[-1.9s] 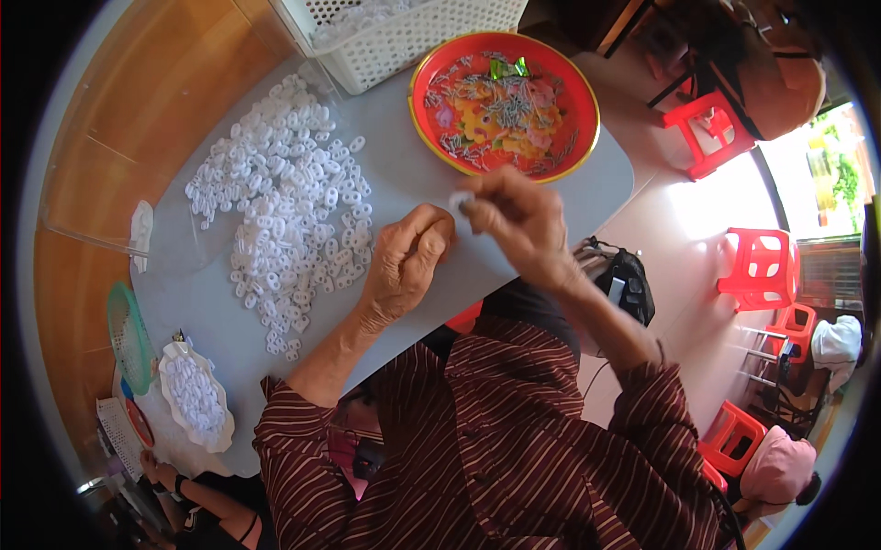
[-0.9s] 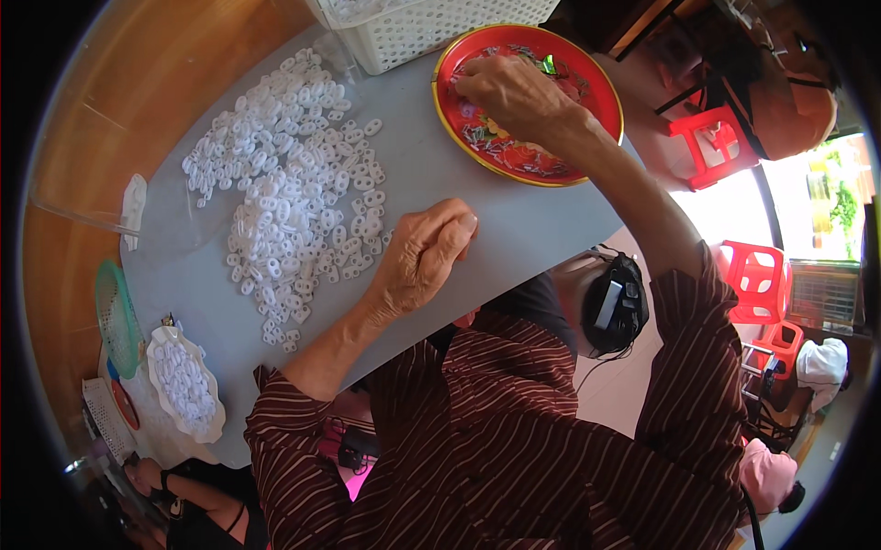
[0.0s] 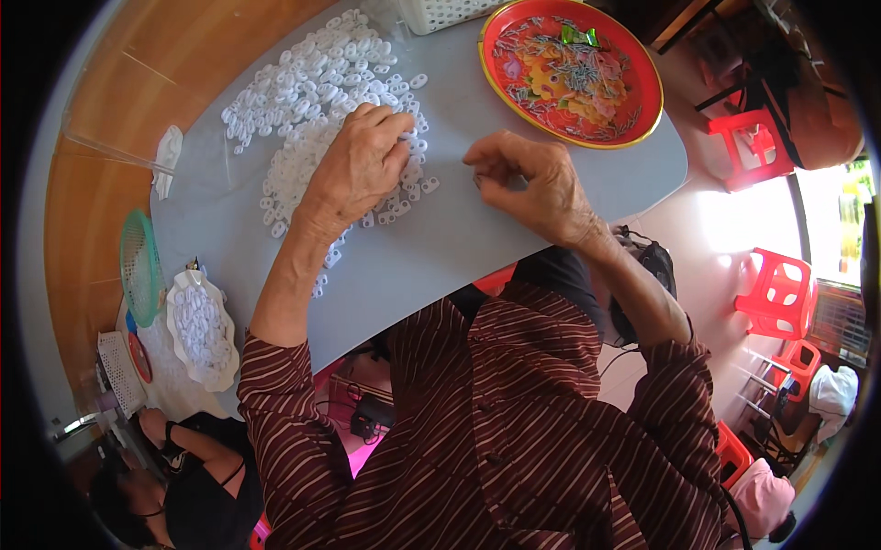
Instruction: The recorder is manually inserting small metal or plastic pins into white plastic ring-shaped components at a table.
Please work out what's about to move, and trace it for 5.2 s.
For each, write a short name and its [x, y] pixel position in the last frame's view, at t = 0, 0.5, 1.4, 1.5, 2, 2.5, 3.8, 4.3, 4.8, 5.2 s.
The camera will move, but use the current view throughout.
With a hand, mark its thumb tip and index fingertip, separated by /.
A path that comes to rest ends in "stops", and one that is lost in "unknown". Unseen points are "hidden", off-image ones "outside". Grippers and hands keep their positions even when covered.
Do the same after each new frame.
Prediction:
white plastic ring base: hidden [436, 137] [478, 155] [479, 158] [483, 171] [481, 164] [489, 169] [490, 166] [497, 169] [496, 156]
left hand: [399, 138]/[405, 131] [426, 140]/[432, 138] [477, 159]/[467, 172] [477, 161]/[463, 172] [482, 178]/[480, 201] [479, 169]/[476, 190] [492, 177]/[488, 185] [489, 172]/[489, 182] [496, 175]/[499, 178] [453, 145]/[458, 148]
right hand: [490, 179]/[479, 163] [488, 163]/[487, 159] [491, 158]/[488, 153] [493, 157]/[487, 150] [499, 165]/[492, 161] [506, 159]/[502, 136] [500, 159]/[499, 167] [505, 158]/[501, 166] [507, 158]/[505, 170] [504, 159]/[502, 155]

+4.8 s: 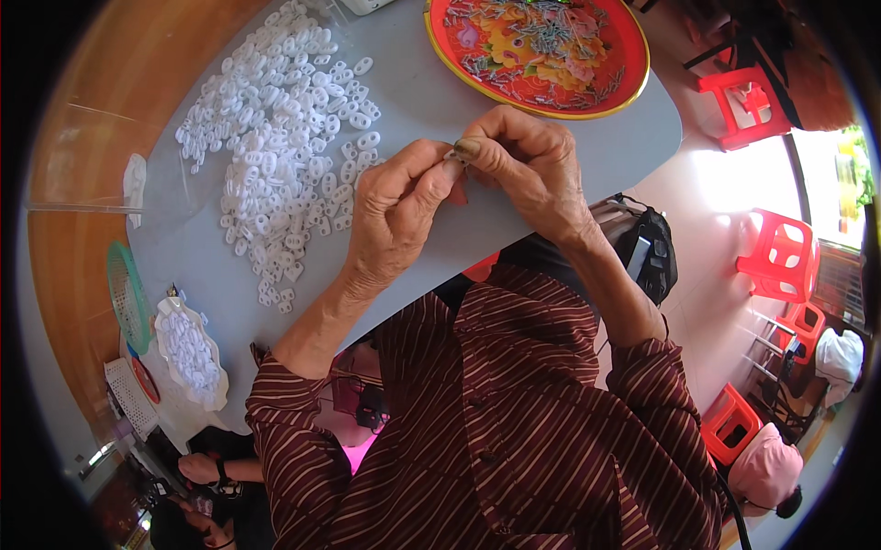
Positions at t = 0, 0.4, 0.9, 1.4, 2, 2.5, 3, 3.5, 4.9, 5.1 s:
white plastic ring base: [456, 155] [453, 141] [461, 141] [459, 143] [476, 130] [468, 133] [454, 149] stops
white two-hole plastic cover: hidden hidden hidden [387, 134] [450, 148] [441, 139] [424, 145] [426, 144] [444, 143] [445, 142]
left hand: [454, 163]/[461, 165] [399, 136]/[408, 137] [357, 150]/[362, 131] [379, 148]/[379, 134] [431, 157]/[432, 141] [427, 146]/[441, 140] [410, 140]/[427, 142] [416, 139]/[428, 147] [431, 134]/[427, 159] [435, 138]/[432, 162]
right hand: [464, 142]/[466, 154] [461, 143]/[460, 138] [461, 152]/[458, 146] [456, 153]/[457, 147] [471, 135]/[466, 132] [469, 140]/[462, 131] [459, 160]/[447, 136] [453, 165]/[448, 131] stops

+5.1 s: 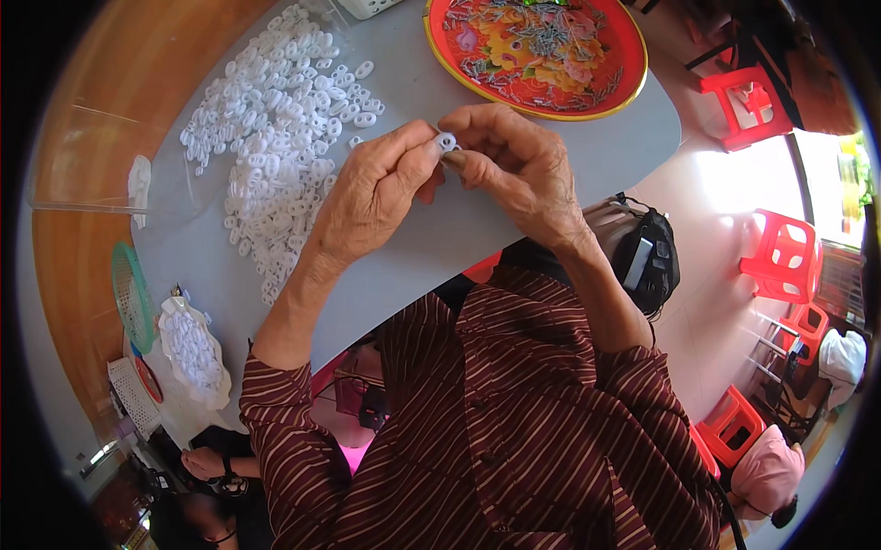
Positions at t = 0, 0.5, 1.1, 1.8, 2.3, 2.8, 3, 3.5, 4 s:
white plastic ring base: [453, 150] [441, 162] [440, 166] [443, 166] hidden hidden hidden hidden hidden
white two-hole plastic cover: [445, 143] [441, 153] [440, 161] [442, 163] hidden hidden hidden hidden hidden
left hand: [434, 139]/[432, 163] [425, 143]/[419, 160] [424, 151]/[417, 165] [427, 159]/[421, 175] [347, 122]/[369, 129] [281, 103]/[316, 113] [291, 101]/[325, 119] [363, 118]/[372, 136] [381, 130]/[389, 131]
right hand: [455, 161]/[448, 126] [437, 185]/[439, 139] [437, 186]/[442, 154] [448, 177]/[443, 153] outside [385, 153]/[377, 144] [396, 164]/[386, 154] [416, 117]/[413, 116] [416, 117]/[411, 114]

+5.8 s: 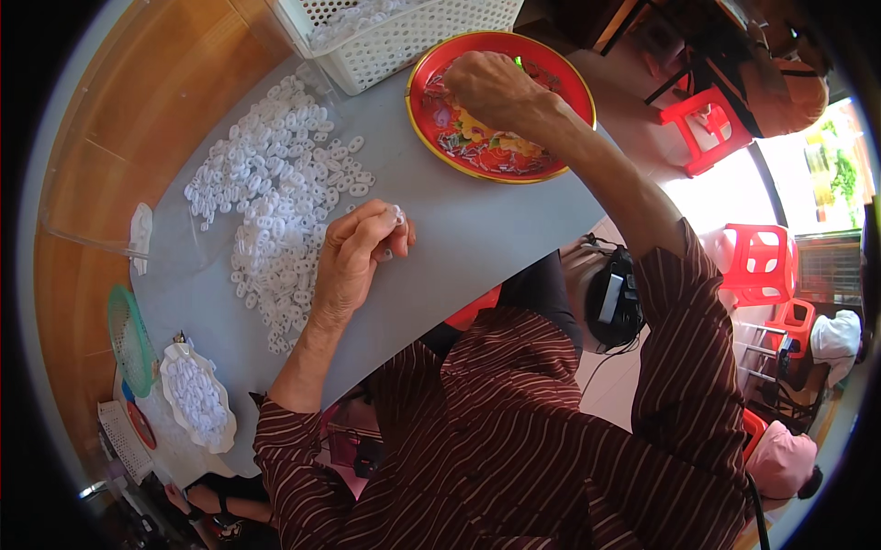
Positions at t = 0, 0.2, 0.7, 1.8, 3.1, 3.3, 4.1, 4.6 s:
white plastic ring base: [398, 214] [397, 207] [403, 207] [411, 217] [417, 220] [419, 221] [419, 217] [428, 215]
left hand: [388, 213]/[397, 237] [387, 205]/[400, 229] [394, 209]/[407, 234] [404, 219]/[410, 236] [420, 229]/[419, 240] [419, 230]/[414, 241] [413, 222]/[424, 231] [342, 181]/[346, 168]
right hand: [460, 92]/[468, 90] [459, 99]/[469, 95] [427, 211]/[411, 202] [428, 205]/[423, 192] [431, 217]/[435, 219] [432, 215]/[436, 220] [426, 207]/[431, 216] [434, 210]/[432, 211]

